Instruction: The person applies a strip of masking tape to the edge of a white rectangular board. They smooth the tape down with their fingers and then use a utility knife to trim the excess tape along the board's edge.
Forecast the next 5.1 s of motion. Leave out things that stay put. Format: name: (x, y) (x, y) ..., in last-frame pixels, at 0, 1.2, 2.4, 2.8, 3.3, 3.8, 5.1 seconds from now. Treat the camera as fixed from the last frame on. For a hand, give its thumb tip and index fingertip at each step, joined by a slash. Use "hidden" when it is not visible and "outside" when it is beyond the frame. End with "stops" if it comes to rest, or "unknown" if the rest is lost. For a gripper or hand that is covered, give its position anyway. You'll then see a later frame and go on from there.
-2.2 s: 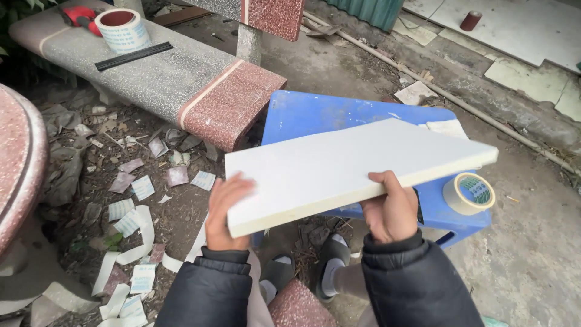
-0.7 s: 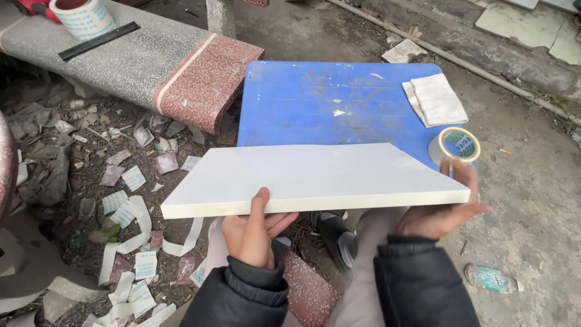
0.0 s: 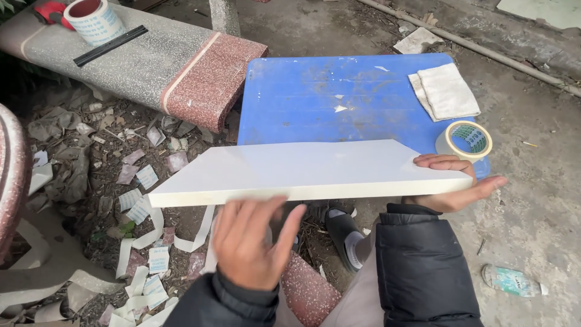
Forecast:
left hand: (302, 205)/(286, 200) (346, 177)/(332, 187) (393, 192)/(370, 193) (405, 184)/(385, 190) (421, 180)/(404, 184) (417, 189)/(410, 183) (262, 188)/(265, 190)
right hand: (501, 188)/(436, 180) (498, 186)/(435, 180) (485, 194)/(429, 179) (487, 197)/(429, 179) (484, 191)/(430, 179) (478, 192)/(437, 181) (469, 185)/(438, 181)

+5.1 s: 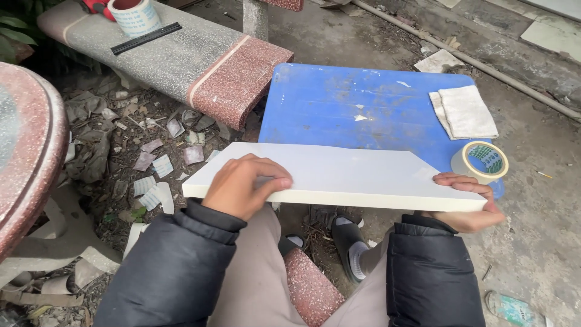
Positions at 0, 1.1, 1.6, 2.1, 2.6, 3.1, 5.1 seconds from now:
white rectangular board: (329, 174) (330, 174) (333, 176) (336, 175) (337, 177) (338, 177) (315, 192)
cream masking tape roll with green core: (480, 163) (480, 163) (480, 163) (480, 163) (480, 163) (480, 163) (494, 183)
left hand: (288, 181)/(290, 183) (253, 177)/(256, 181) (264, 183)/(260, 184) (252, 184)/(257, 186) (255, 186)/(256, 188) (255, 187)/(258, 187) (262, 233)/(259, 228)
right hand: (488, 200)/(458, 193) (494, 205)/(464, 197) (461, 172)/(473, 192) (497, 200)/(468, 192) (486, 189)/(474, 190) (498, 201)/(465, 192) (489, 189)/(483, 197)

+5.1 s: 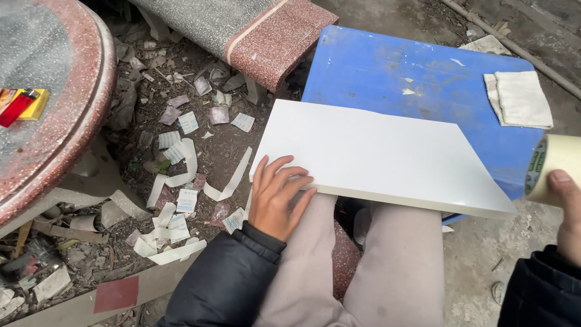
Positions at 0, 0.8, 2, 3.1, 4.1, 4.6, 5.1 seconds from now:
white rectangular board: (374, 154) (378, 154) (374, 154) (367, 145) (375, 126) (380, 126) (376, 142)
cream masking tape roll with green core: (556, 169) (546, 182) (540, 151) stops
left hand: (313, 189)/(311, 184) (302, 161)/(313, 170) (310, 194)/(301, 173) (257, 152)/(240, 132) (287, 114)/(219, 76) (256, 103)/(226, 83) (305, 156)/(293, 126)
right hand: (552, 174)/(539, 183) (539, 187)/(563, 172) (525, 210)/(530, 178) (508, 211)/(501, 183) (483, 182)/(515, 159) (500, 164)/(513, 152) (494, 172)/(502, 165)

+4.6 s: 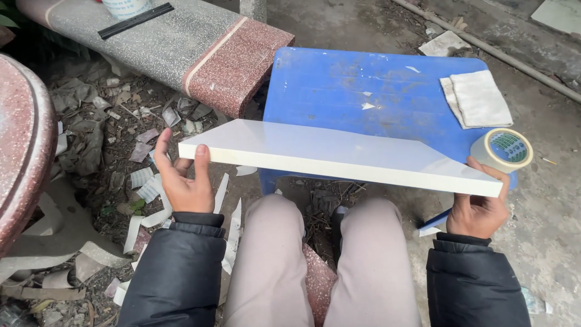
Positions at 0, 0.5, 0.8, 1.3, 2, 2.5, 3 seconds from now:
white rectangular board: (334, 154) (339, 163) (333, 168) (316, 179) (335, 156) (343, 158) (331, 163)
left hand: (201, 148)/(167, 131) (255, 201)/(241, 169) (219, 202)/(207, 183) (324, 200)/(319, 215) (278, 163)/(291, 150) (234, 200)/(259, 180) (266, 236)/(257, 213)
right hand: (461, 176)/(473, 161) (457, 184)/(464, 175) (452, 186)/(464, 179) (412, 223)/(438, 197) (439, 197)/(427, 163) (397, 216)/(406, 187) (367, 231)/(369, 201)

